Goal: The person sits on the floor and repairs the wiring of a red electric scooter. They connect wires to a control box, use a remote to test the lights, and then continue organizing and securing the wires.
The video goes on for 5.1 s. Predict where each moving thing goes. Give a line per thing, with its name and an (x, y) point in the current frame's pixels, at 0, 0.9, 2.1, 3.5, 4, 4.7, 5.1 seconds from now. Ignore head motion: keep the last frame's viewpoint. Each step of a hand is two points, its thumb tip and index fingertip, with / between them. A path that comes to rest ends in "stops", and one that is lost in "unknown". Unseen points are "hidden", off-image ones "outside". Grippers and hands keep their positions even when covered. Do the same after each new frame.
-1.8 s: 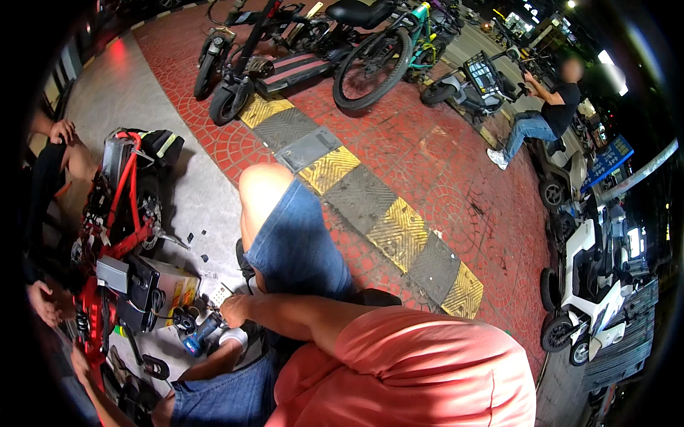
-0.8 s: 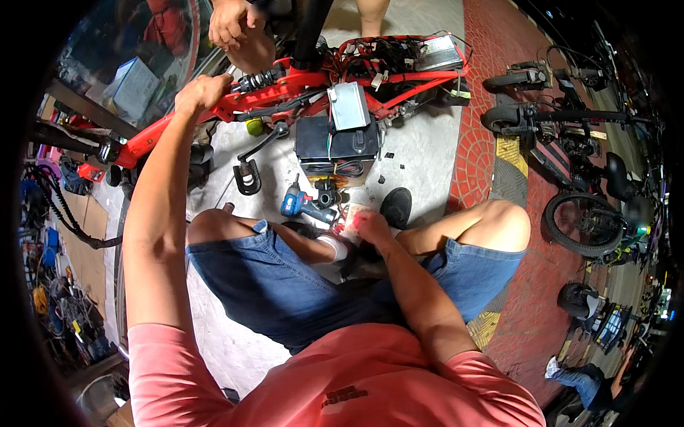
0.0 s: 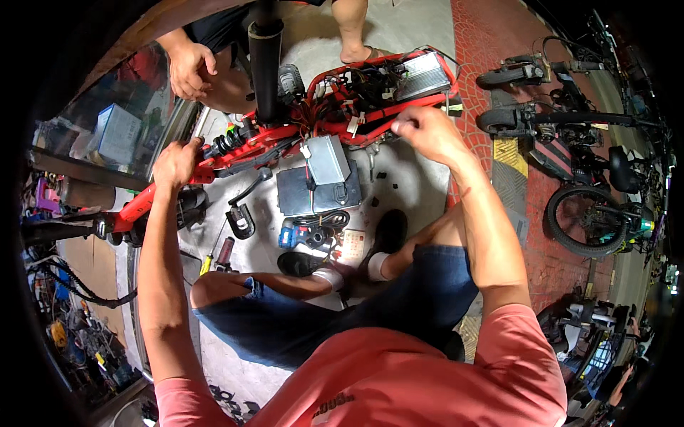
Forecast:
control box wires with white plug: (306, 152) (306, 152) (306, 152) (311, 141) (321, 148) (320, 151) (312, 156)
left hand: (197, 138)/(189, 155) (191, 112)/(194, 113) (280, 46)/(279, 56) (309, 145)/(312, 138) (322, 148)/(318, 135) (323, 153)/(314, 158) (318, 152)/(311, 161)
right hand: (395, 125)/(399, 125) (396, 179)/(401, 172) (425, 183)/(427, 172) (310, 110)/(303, 76) (336, 106)/(333, 85) (345, 111)/(344, 100) (321, 171)/(312, 155)

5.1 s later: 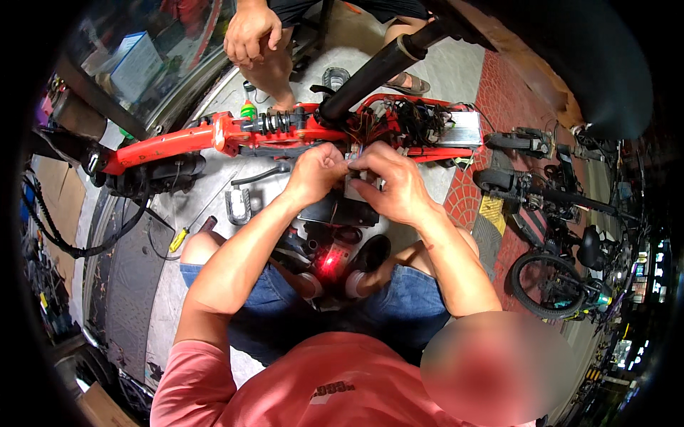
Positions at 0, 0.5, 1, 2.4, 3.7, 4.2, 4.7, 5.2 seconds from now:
left hand: (349, 164)/(339, 169) (346, 165)/(338, 176) (347, 164)/(336, 177) (351, 162)/(334, 178) (342, 161)/(329, 175) (336, 158)/(327, 170) (249, 173)/(259, 181) (305, 232)/(298, 223)
right hand: (358, 185)/(357, 169) (360, 183)/(357, 166) (357, 184)/(359, 168) (461, 126)/(458, 124) (408, 156)/(407, 152) (406, 158)/(406, 151) (415, 157)/(416, 151) (416, 159)/(416, 153)

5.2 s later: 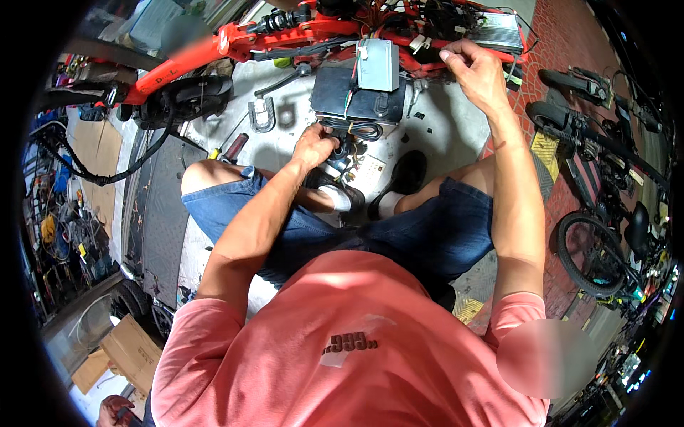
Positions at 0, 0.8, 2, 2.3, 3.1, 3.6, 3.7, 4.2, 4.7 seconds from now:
beige LED tester box with wire leads: (369, 172) (369, 172) (388, 200) (377, 159) (389, 147) (378, 111) (371, 112) (371, 98) (368, 104)
scooter cable with white connector: (418, 43) (418, 43) (418, 43) (418, 43) (418, 43) (414, 45) (412, 47) (408, 24) (398, 29)
left hand: (335, 141)/(329, 133) (330, 152)/(312, 136) (327, 129)/(326, 135) (339, 74)/(358, 80) (381, 38)/(391, 46) (372, 32)/(373, 49) (377, 37)/(375, 53) (382, 31)/(380, 38) (375, 42)/(370, 50)
right hand: (445, 54)/(447, 51) (427, 150)/(435, 147) (372, 186)/(375, 174) (373, 137)/(375, 120) (380, 127)/(387, 113) (424, 57)/(416, 37) (421, 55)/(413, 39) (413, 34)/(408, 20) (405, 37)/(396, 19)

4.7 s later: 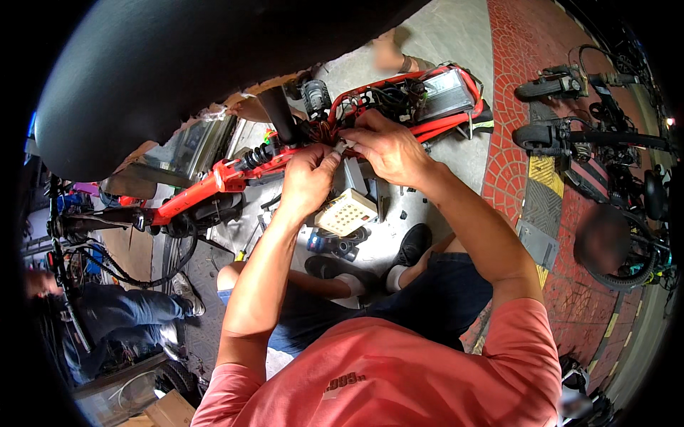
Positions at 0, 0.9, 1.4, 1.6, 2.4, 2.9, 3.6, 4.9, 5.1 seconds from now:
beige LED tester box with wire leads: (346, 213) (347, 206) (347, 202) (347, 200) (370, 173) (354, 178) (338, 149) (338, 153) (340, 154)
scooter cable with white connector: (348, 143) (354, 139) (356, 128) (354, 124) (348, 134) (340, 133) hidden hidden hidden
left hand: (336, 157)/(336, 163) (346, 148)/(341, 146) (345, 138)/(344, 140) (347, 134)/(348, 133) (332, 143)/(333, 139) (335, 212)/(326, 182) (303, 135)/(297, 119) (303, 142)/(311, 125) (311, 141)/(315, 124)
right hand: (357, 147)/(344, 133) (365, 142)/(356, 132) (364, 134)/(363, 121) (372, 195)/(379, 184) (374, 154)/(367, 141) (365, 151)/(353, 145) (402, 171)/(408, 163) (412, 157)/(430, 122) (411, 160)/(431, 123)

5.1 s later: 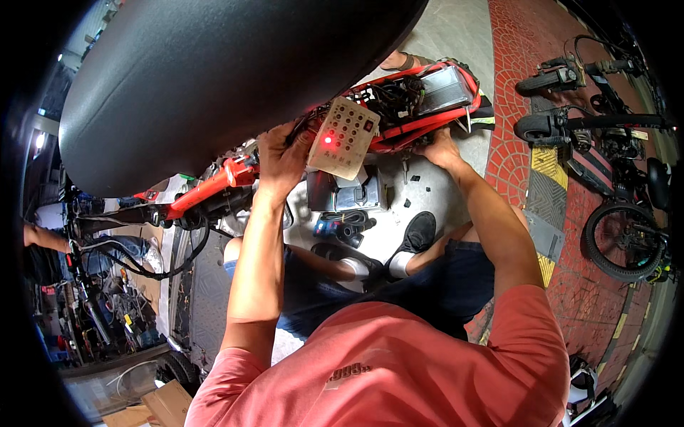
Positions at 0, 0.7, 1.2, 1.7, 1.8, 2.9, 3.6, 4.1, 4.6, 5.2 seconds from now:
beige LED tester box with wire leads: (343, 139) (343, 141) (342, 145) (344, 154) (343, 156) (345, 159) (342, 161) (344, 160) (345, 151) (349, 121)
red electric scooter: (305, 137) (305, 140) (303, 142) (304, 156) (303, 157) (302, 158) (301, 160) (302, 158) (303, 152) (304, 145)
left hand: (317, 127)/(321, 113) (315, 125)/(318, 114) (315, 130)/(319, 121) (311, 139)/(317, 125) (311, 141)/(316, 126) (310, 144)/(315, 130) (307, 145)/(313, 135) (309, 144)/(314, 130) (312, 137)/(319, 125) (317, 114)/(317, 106)
right hand: (413, 150)/(431, 115) (418, 168)/(424, 129) (417, 156)/(429, 127) (406, 151)/(418, 122) (406, 152)/(416, 122) (418, 146)/(422, 119) (418, 150)/(418, 124) (437, 143)/(429, 129) (429, 141)/(427, 127) (417, 138)/(417, 133)

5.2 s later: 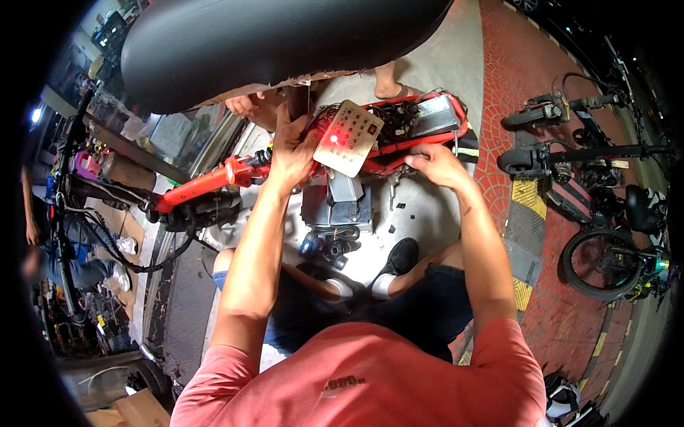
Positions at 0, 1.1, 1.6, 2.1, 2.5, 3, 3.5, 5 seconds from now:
beige LED tester box with wire leads: (348, 138) (387, 208) (401, 204) (377, 217) (417, 241) (382, 233) (338, 227) (170, 240)
scooter cable with white connector: hidden (363, 147) (387, 150) (385, 159) (378, 150) (378, 150) (378, 150) hidden
left hand: (320, 128)/(320, 121) (368, 210)/(371, 200) (397, 210)/(388, 191) (382, 144)/(391, 154) (388, 187)/(419, 203) (349, 228)/(376, 214) (302, 225)/(324, 209) (171, 259)/(179, 248)
right hand: (407, 161)/(407, 158) (359, 157)/(361, 172) (388, 163)/(386, 173) (389, 179)/(397, 187) (411, 172)/(401, 183) (390, 190)/(383, 189) (370, 192)/(354, 195) (366, 193)/(362, 191)

